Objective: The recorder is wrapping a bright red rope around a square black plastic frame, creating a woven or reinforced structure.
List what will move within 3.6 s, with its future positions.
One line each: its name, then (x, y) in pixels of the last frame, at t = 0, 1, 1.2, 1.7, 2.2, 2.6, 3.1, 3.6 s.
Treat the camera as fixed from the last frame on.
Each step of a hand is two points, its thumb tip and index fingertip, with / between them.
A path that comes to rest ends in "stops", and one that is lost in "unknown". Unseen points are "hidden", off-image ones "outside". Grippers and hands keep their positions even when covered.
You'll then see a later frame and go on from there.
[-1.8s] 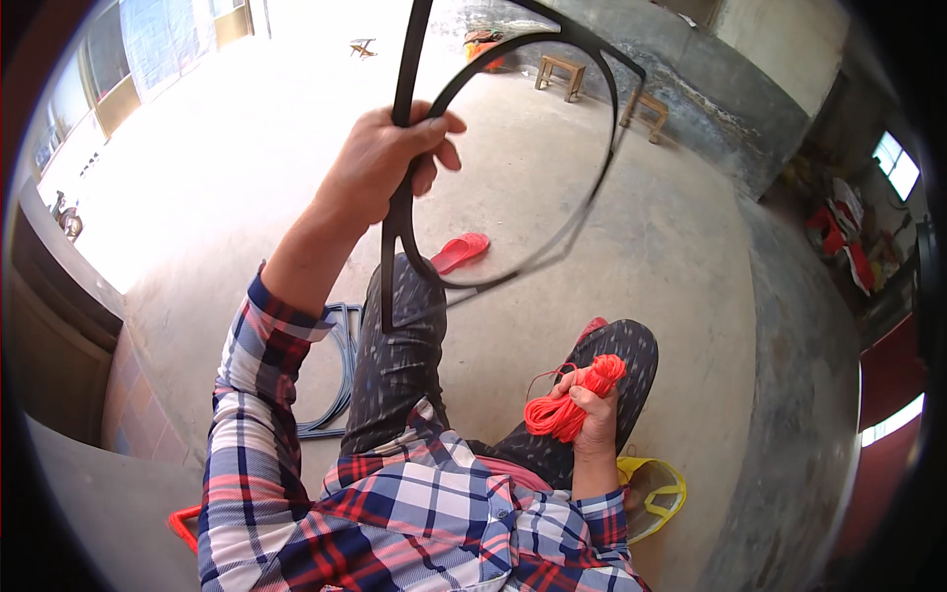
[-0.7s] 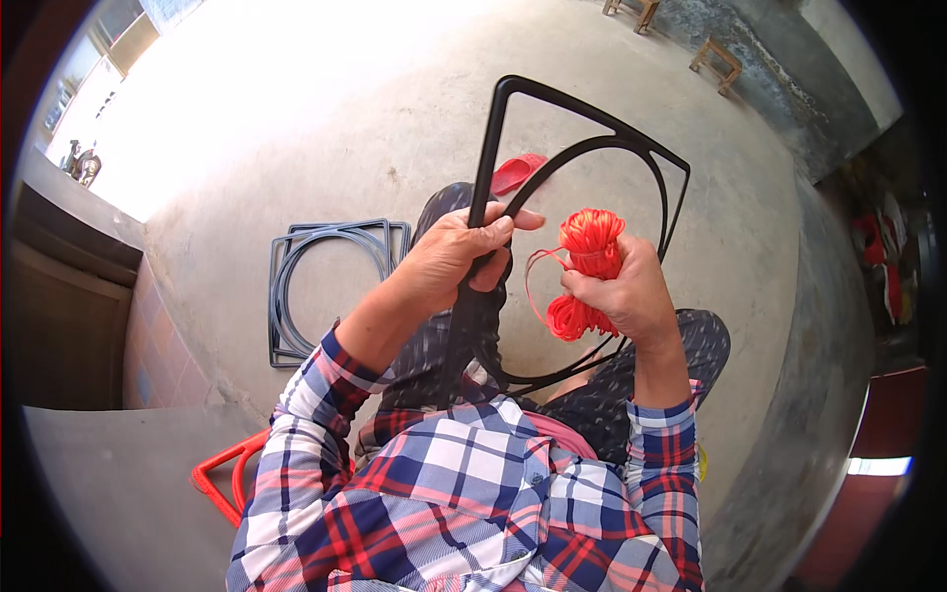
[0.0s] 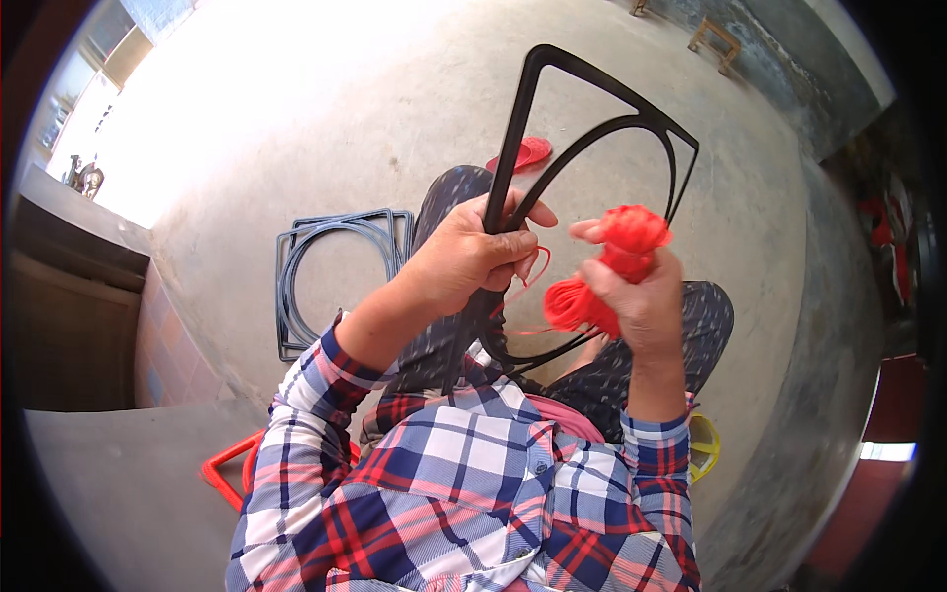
square black plastic frame with inner ring: (577, 225) (599, 237) (599, 236) (605, 246) (605, 249) (571, 229) (595, 257) (623, 280)
bundle of bright red rope: (610, 272) (565, 294) (568, 293) (591, 264) (600, 261) (608, 261) (634, 244) (647, 288)
left hand: (536, 237)/(547, 223) (541, 258)/(540, 257) (536, 263)/(531, 258) (535, 276)/(541, 261) (554, 272)/(540, 265) (509, 229)/(504, 232) (551, 277)/(546, 273) (554, 307)/(551, 295)
right hand: (593, 263)/(599, 235) (542, 281)/(541, 262) (550, 281)/(547, 260) (561, 248)/(569, 233) (563, 247)/(573, 240) (659, 248)/(640, 202) (686, 197)/(651, 173) (672, 202)/(623, 192)

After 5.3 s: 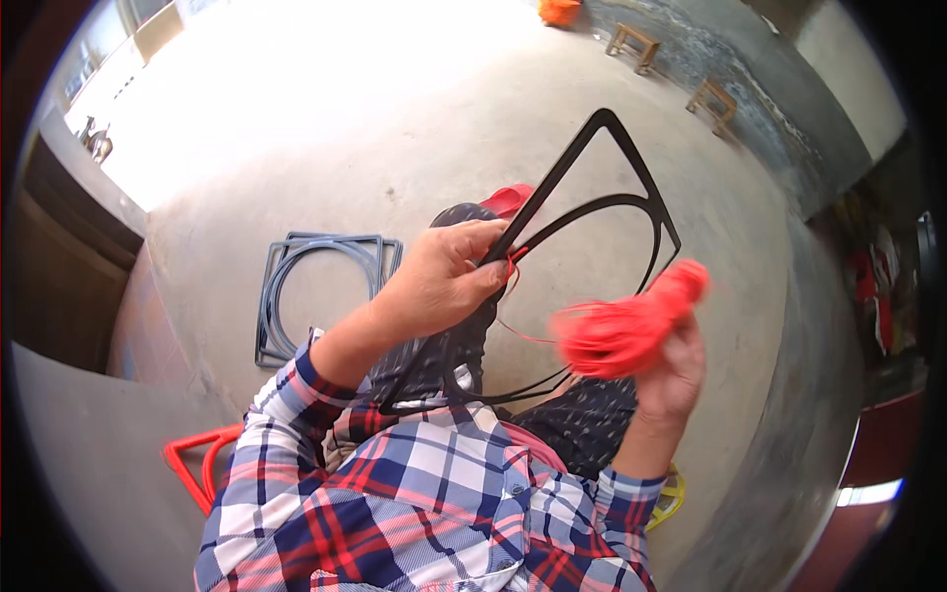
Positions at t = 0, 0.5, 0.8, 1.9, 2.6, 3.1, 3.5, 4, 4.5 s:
square black plastic frame with inner ring: (556, 275) (594, 299) (600, 319) (571, 300) (572, 289) (553, 268) (570, 277) (581, 278) (583, 278)
bundle of bright red rope: (629, 326) (589, 288) (613, 321) (730, 444) (587, 348) (607, 380) (597, 317) (569, 310) (575, 310)
left hand: (508, 268)/(506, 269) (543, 313)/(543, 304) (554, 352)/(540, 329) (539, 304)/(530, 290) (538, 294)/(535, 277) (509, 265)/(514, 243) (519, 272)/(513, 261) (526, 280)/(522, 271) (523, 288)/(530, 277)
right hand: (687, 341)/(687, 286) (688, 272)/(649, 255) (662, 250)/(607, 228) (760, 541)/(820, 434) (603, 318)/(583, 270) (630, 371)/(625, 340) (576, 288)/(595, 274) (531, 285)/(563, 277) (540, 277)/(571, 276)

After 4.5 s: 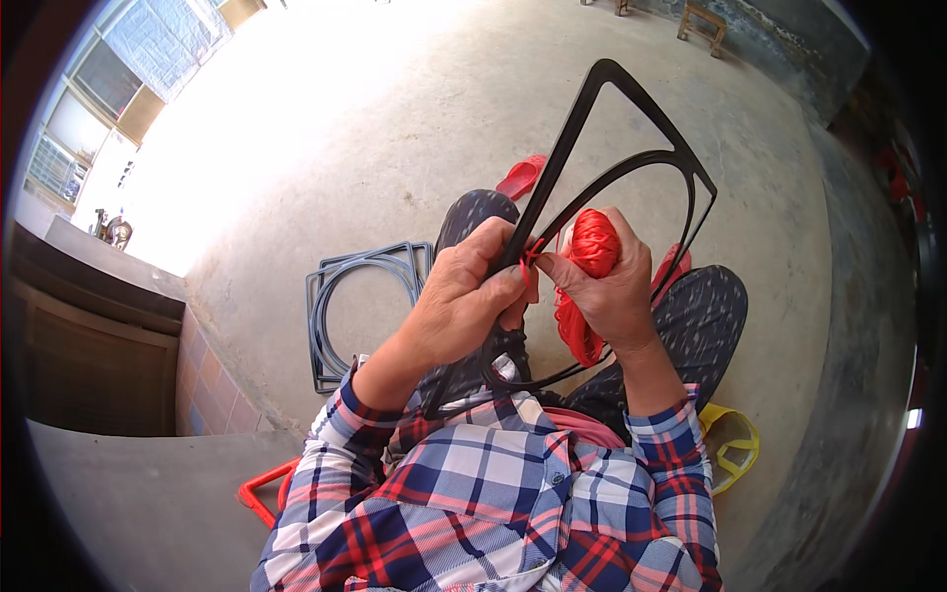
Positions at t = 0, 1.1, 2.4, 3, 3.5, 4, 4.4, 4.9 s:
square black plastic frame with inner ring: (584, 246) (586, 256) (562, 242) (588, 260) (599, 267) (542, 246) (491, 242) (522, 235)
bundle of bright red rope: (586, 281) (609, 269) (638, 279) (606, 228) (650, 184) (781, 321) (846, 405) (625, 299)
left hand: (523, 270)/(528, 257) (553, 277)/(544, 263) (502, 241)/(510, 242) (523, 279)/(546, 251) (537, 294)/(528, 285) (492, 243)/(503, 233) (447, 222)/(454, 226) (454, 216)/(473, 226)
right hand: (541, 254)/(575, 246) (596, 241)/(613, 229) (673, 247)/(662, 229) (662, 195)/(616, 173) (653, 165)/(622, 143) (823, 277)/(813, 282) (866, 356)/(859, 375) (654, 285)/(632, 238)

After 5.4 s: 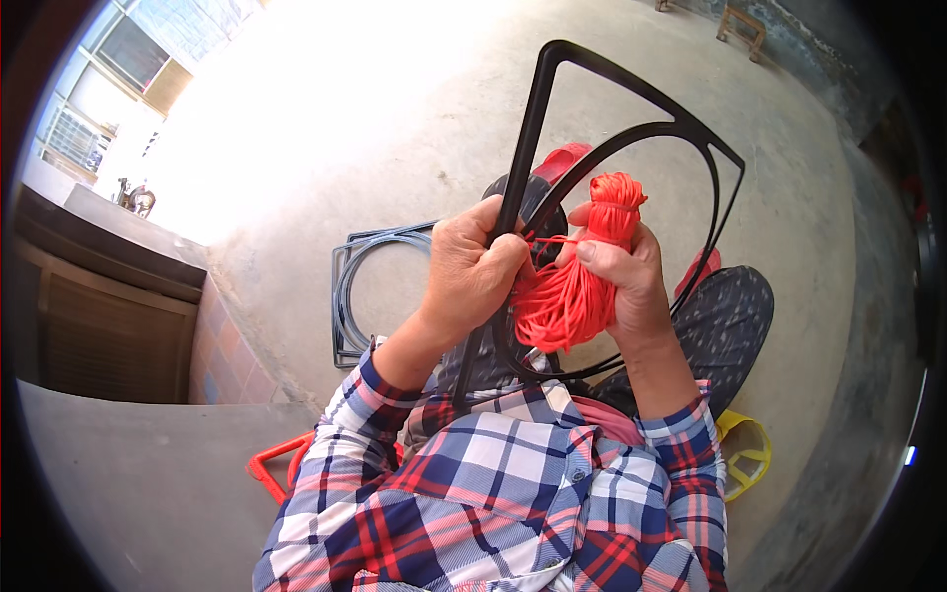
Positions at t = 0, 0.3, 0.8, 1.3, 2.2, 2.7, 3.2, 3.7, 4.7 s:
square black plastic frame with inner ring: (604, 234) (612, 231) (606, 231) (612, 254) (613, 274) (573, 229) (593, 233) (624, 253) (598, 243)
bundle of bright red rope: (583, 269) (582, 283) (652, 252) (635, 223) (672, 172) (840, 394) (750, 280) (630, 244) (750, 291)
left hand: (515, 238)/(523, 245) (525, 245)/(524, 245) (541, 236)/(537, 247) (574, 261)/(561, 256) (577, 291)/(577, 286) (527, 221)/(533, 221) (541, 241)/(537, 246) (581, 275)/(560, 275) (552, 240)/(552, 244)
right hand: (580, 248)/(572, 220) (572, 269)/(572, 237) (678, 220)/(662, 189) (678, 183)/(670, 151) (720, 192)/(692, 167) (890, 360)/(874, 364) (786, 307)/(770, 242) (720, 199)/(679, 188) (796, 251)/(786, 245)

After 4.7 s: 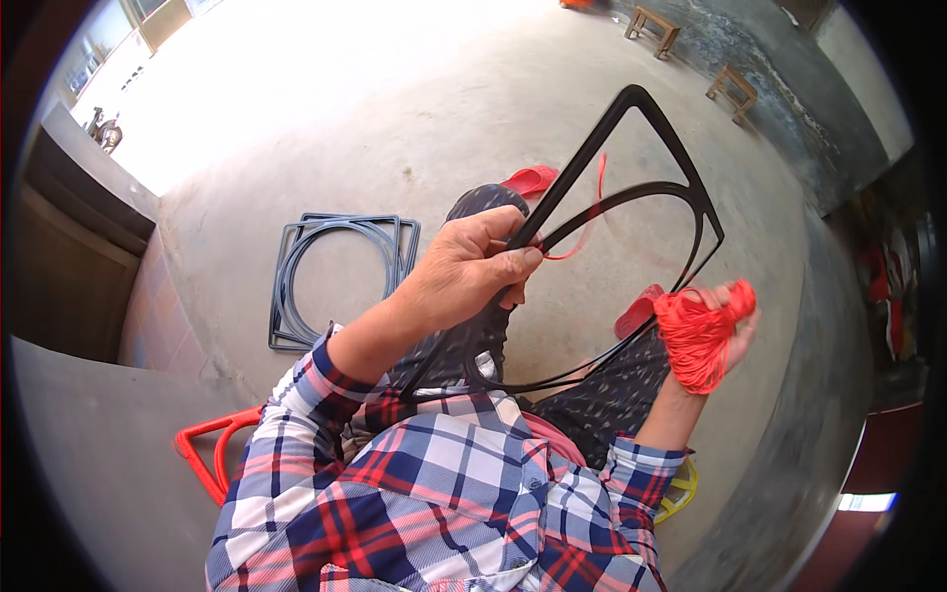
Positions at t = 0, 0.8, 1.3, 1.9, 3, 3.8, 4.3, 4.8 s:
square black plastic frame with inner ring: (583, 266) (605, 278) (569, 254) (575, 253) (615, 280) (585, 263) (538, 244) (603, 269)
bundle of bright red rope: (701, 332) (620, 308) (750, 354) (672, 318) (619, 266) (713, 381) (760, 439) (614, 256)
left hand: (541, 256)/(538, 260) (567, 290)/(547, 275) (513, 227)/(513, 237) (524, 248)/(520, 243) (555, 308)/(586, 265) (534, 263)/(536, 248) (493, 231)/(488, 212) (560, 269)/(552, 257)
right hand: (749, 303)/(742, 296) (594, 279)/(623, 255) (817, 343)/(795, 319) (704, 320)/(700, 264) (663, 250)/(632, 232) (759, 335)/(747, 334) (796, 393)/(778, 389) (654, 245)/(653, 207)

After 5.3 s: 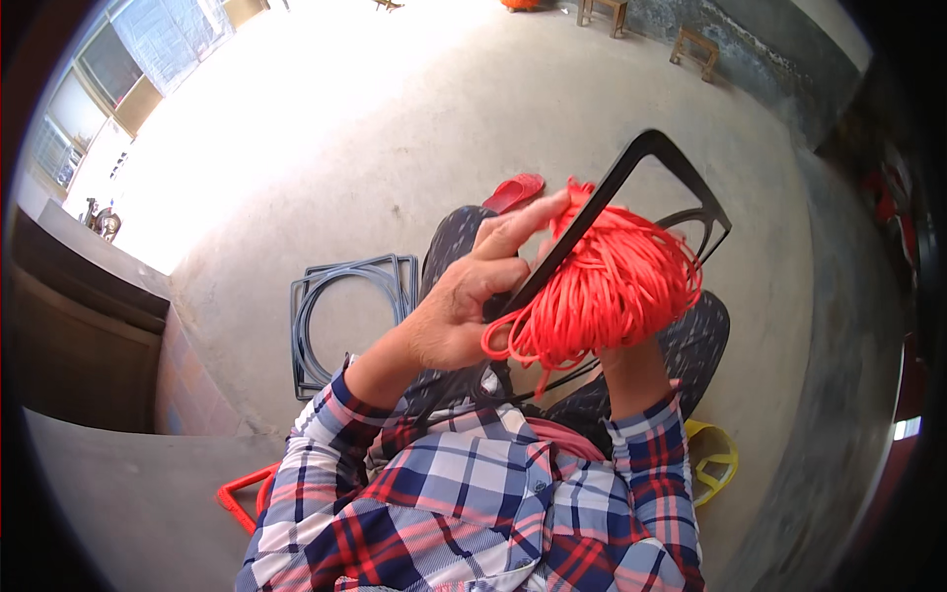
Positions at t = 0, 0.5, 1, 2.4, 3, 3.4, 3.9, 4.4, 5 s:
square black plastic frame with inner ring: (584, 289) (554, 266) (523, 253) (522, 255) (555, 277) (592, 295) (561, 271) (528, 258) (538, 256)
bundle of bright red rope: (607, 281) (644, 301) (709, 376) (688, 322) (566, 257) (585, 312) (619, 255) (683, 406) (647, 293)
left hand: (539, 331)/(518, 311) (502, 289)/(493, 275) (467, 256)/(476, 242) (439, 241)/(444, 246) (515, 295)/(520, 276) (534, 345)/(554, 303) (510, 294)/(501, 283) (484, 264)/(484, 232) (494, 260)/(490, 248)
right hand: (629, 245)/(576, 213) (691, 269)/(666, 239) (750, 334)/(723, 343) (705, 282)/(682, 288) (583, 218)/(579, 195) (612, 227)/(571, 232) (675, 246)/(656, 222) (762, 356)/(704, 350) (697, 274)/(668, 244)

